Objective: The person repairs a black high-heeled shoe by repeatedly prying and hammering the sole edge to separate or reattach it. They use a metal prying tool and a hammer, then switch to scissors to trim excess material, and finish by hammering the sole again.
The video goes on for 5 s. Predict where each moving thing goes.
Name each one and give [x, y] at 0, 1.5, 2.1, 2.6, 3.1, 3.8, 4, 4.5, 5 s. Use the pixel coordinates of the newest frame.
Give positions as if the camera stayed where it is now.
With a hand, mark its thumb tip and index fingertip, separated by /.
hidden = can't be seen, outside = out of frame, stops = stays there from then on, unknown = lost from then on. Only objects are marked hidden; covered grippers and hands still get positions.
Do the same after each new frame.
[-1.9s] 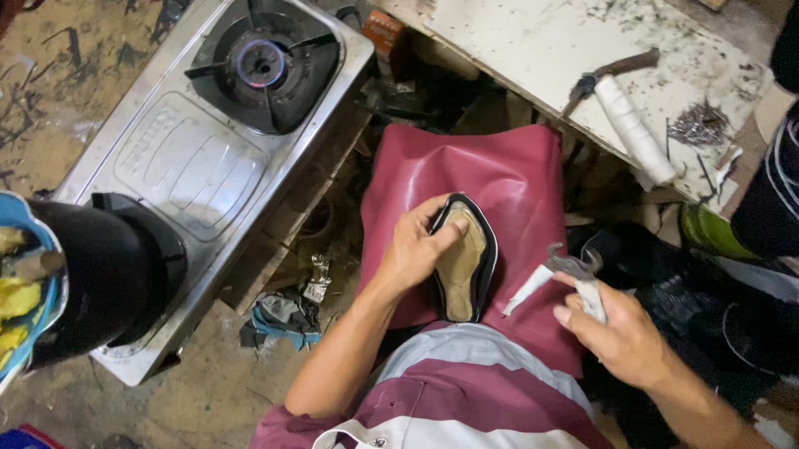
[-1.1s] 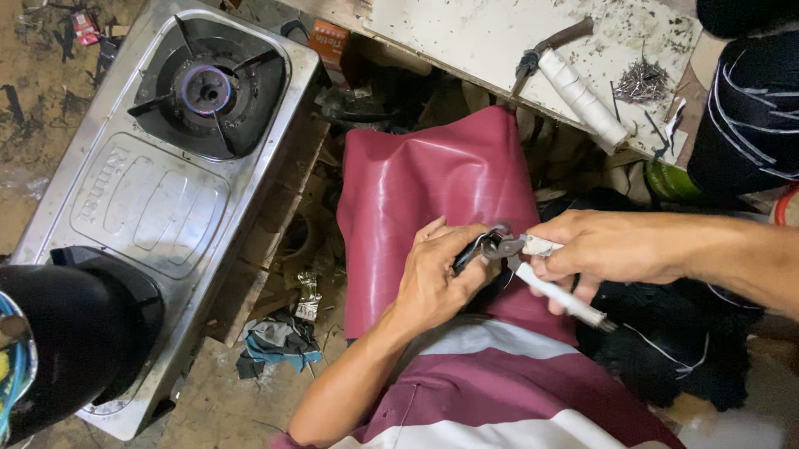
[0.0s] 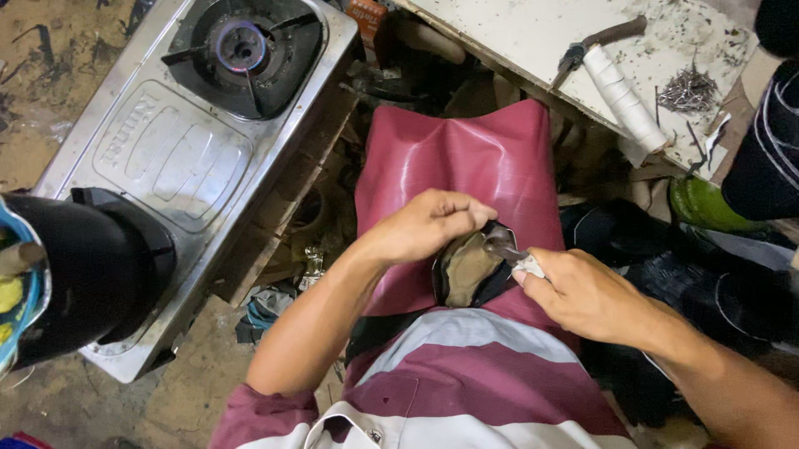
black shoe on a wooden last: [472, 266] [464, 264] [460, 256] [434, 233] [460, 214] [449, 220] [444, 219] [468, 284] [472, 248]
metal pincers with white-wrapped handles: [523, 261] [521, 272] [616, 345] [508, 327] [559, 330] stops
left hand: [478, 220]/[496, 215] [460, 222]/[467, 203] [437, 240]/[453, 197] [409, 205]/[408, 164] [372, 190]/[412, 170] [400, 206]/[416, 185] [394, 204]/[407, 180] [438, 253]/[450, 223] [434, 208]/[465, 212]
right hand: [517, 274]/[534, 281] [506, 275]/[513, 294] [572, 306]/[557, 292] [521, 327]/[526, 305] [509, 268]/[526, 226] [496, 264]/[510, 226] [497, 280]/[498, 238] [502, 250]/[506, 257] [508, 210]/[505, 218]

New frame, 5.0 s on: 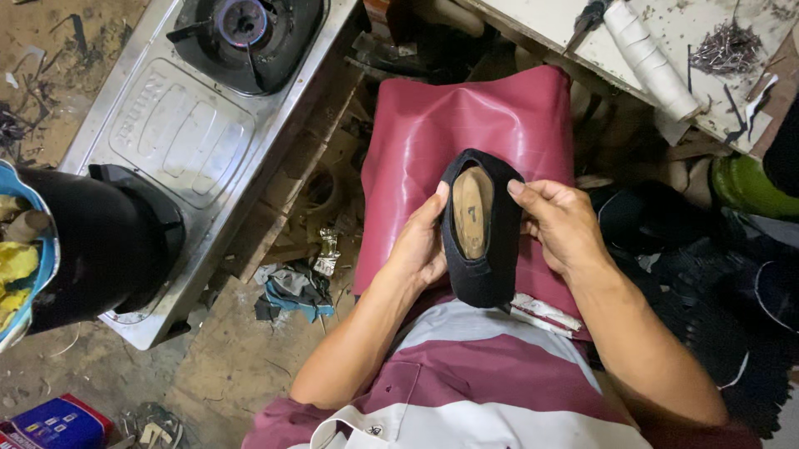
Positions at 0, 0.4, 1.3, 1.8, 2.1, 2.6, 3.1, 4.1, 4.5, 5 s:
black shoe on a wooden last: [479, 228] [464, 214] [442, 205] [471, 278] [471, 282] [480, 292] [488, 301] [474, 178] [469, 182] [469, 172]
metal pincers with white-wrapped handles: [534, 312] [534, 312] [534, 312] [534, 312] [534, 312] [534, 312] [534, 312] [557, 240] [545, 175] [511, 150]
left hand: [439, 186]/[473, 190] [419, 186]/[435, 167] [393, 187]/[406, 164] [436, 250]/[454, 222] [429, 251]/[431, 238] [431, 243]/[433, 246] [424, 249]/[538, 271] [512, 205]/[501, 167] [504, 201]/[497, 176] [513, 195]/[503, 162]
right hand: [519, 188]/[516, 196] [531, 237]/[528, 205] [472, 273]/[507, 231] [506, 233]/[501, 225] [510, 240]/[509, 238] [532, 248]/[534, 247] [546, 259]/[541, 258] [547, 276]/[541, 252] [540, 191]/[535, 197] [526, 174]/[527, 162]

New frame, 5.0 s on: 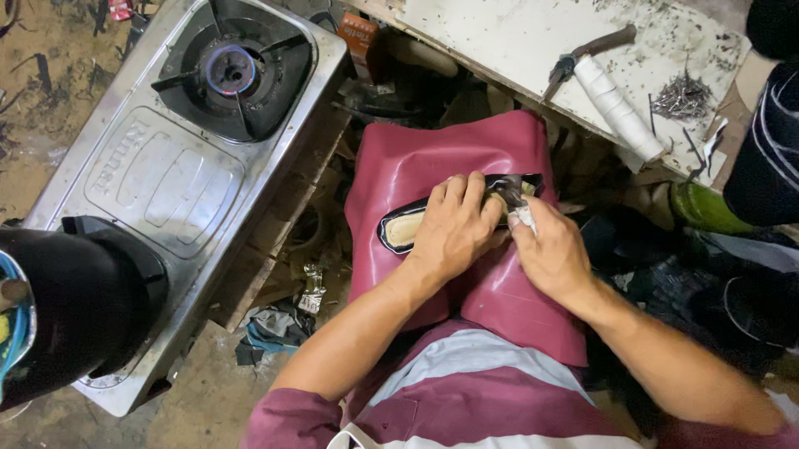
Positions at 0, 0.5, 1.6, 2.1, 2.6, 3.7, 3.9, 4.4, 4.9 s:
black shoe on a wooden last: [459, 211] [459, 218] [491, 192] [448, 202] [448, 202] [457, 197] [454, 201] [503, 284] [457, 260]
metal pincers with white-wrapped handles: [518, 210] [544, 226] [602, 256] [441, 285] [410, 296] [423, 275] [478, 259] [555, 261] [492, 375]
left hand: [502, 231]/[491, 201] [501, 242]/[496, 206] [516, 196]/[508, 153] [402, 251]/[391, 221] [403, 262]/[399, 232] [407, 247]/[408, 204] [411, 257]/[403, 212] [415, 277]/[422, 236] [410, 229]/[408, 213]
right hand: [515, 213]/[515, 201] [528, 237]/[536, 233] [563, 248]/[546, 230] [450, 285]/[436, 264] [444, 275]/[435, 248] [445, 271]/[454, 263] [486, 257]/[492, 256] [564, 262]/[539, 238] [490, 318]/[506, 296]

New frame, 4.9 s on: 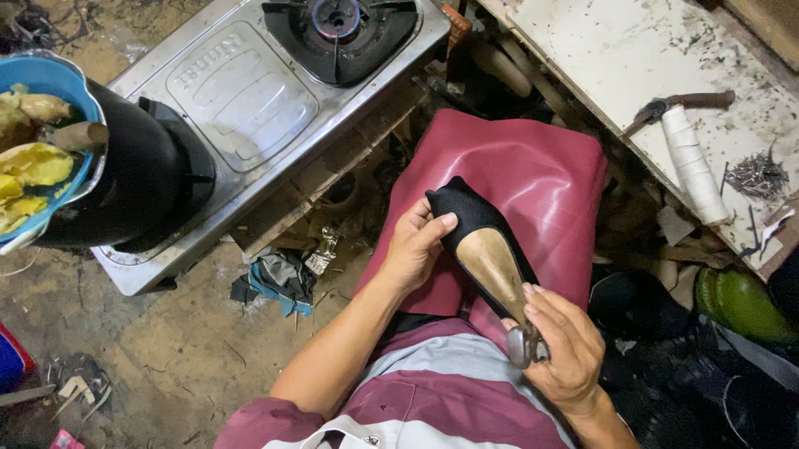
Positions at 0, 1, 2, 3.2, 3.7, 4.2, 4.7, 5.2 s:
black shoe on a wooden last: [488, 258] [452, 223] [373, 24] [481, 256] [507, 273] [485, 260] [507, 268] [523, 281]
metal pincers with white-wrapped handles: [529, 345] [556, 317] [424, 47] [557, 293] [553, 289] [709, 221] [649, 260] [587, 271]
left hand: [450, 216]/[452, 201] [412, 168]/[414, 167] [413, 201]/[423, 191] [487, 251]/[474, 192] [516, 284]/[523, 215] [494, 245]/[489, 197] [527, 259]/[527, 207] [544, 281]/[548, 219]
right hand: [503, 321]/[530, 303] [517, 308]/[541, 284] [426, 50]/[417, 11] [544, 311]/[531, 308] [550, 311]/[550, 321] [697, 243]/[699, 243] [640, 264]/[638, 268] [603, 295]/[575, 267]

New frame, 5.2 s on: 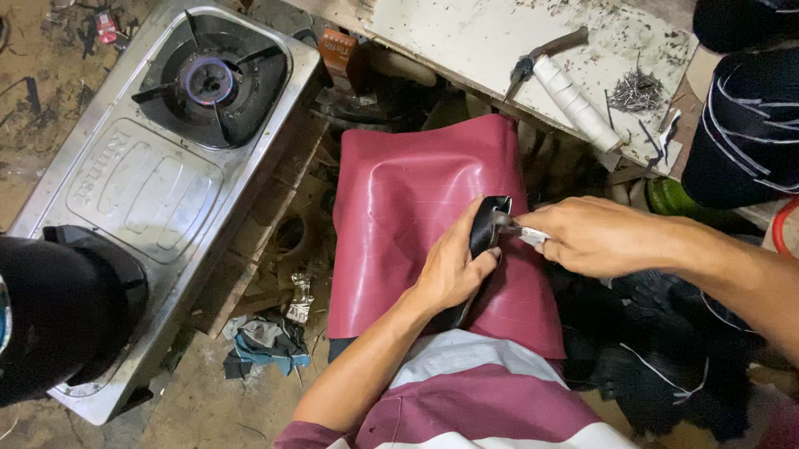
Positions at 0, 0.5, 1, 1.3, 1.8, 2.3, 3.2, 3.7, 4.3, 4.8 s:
metal pincers with white-wrapped handles: [524, 232] [539, 238] [521, 232] [536, 237] [505, 242] [501, 244] [510, 237] [523, 239] [526, 238] [528, 243]
left hand: [492, 255]/[476, 196] [494, 260]/[481, 197] [486, 258]/[473, 199] [496, 250]/[488, 189] [504, 245]/[495, 197] [479, 242]/[489, 195] [491, 247]/[479, 198] [487, 230]/[494, 205] stops
right hand: [545, 249]/[513, 232] [537, 247]/[526, 244] [509, 247]/[503, 243] [557, 253]/[537, 238] [553, 260]/[510, 222] [535, 264]/[503, 223] [558, 258]/[516, 218] [541, 260]/[513, 224] [546, 258]/[517, 220] [539, 261]/[514, 224]

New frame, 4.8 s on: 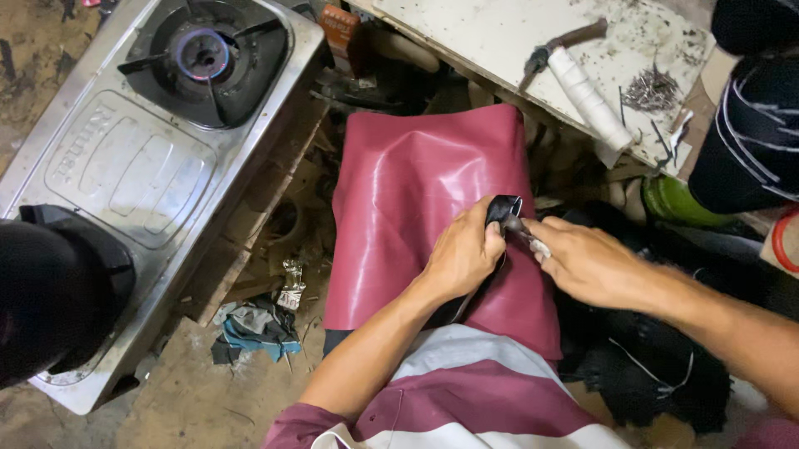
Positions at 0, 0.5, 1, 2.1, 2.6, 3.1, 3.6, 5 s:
metal pincers with white-wrapped handles: [532, 241] [527, 239] [518, 241] [516, 255] [524, 247] [517, 245] [513, 265] [517, 273]
left hand: [495, 228]/[496, 200] [493, 226]/[496, 200] [491, 221]/[498, 198] [486, 225]/[489, 205] [490, 230]/[490, 202] [485, 226]/[493, 202] [477, 224]/[481, 198] [491, 243]/[493, 216]
right hand: [541, 259]/[518, 220] [538, 256]/[521, 212] [531, 263]/[524, 220] [511, 271]/[509, 249] [534, 270]/[525, 226] [519, 258]/[519, 228] [513, 280]/[505, 265] [517, 292]/[513, 277]

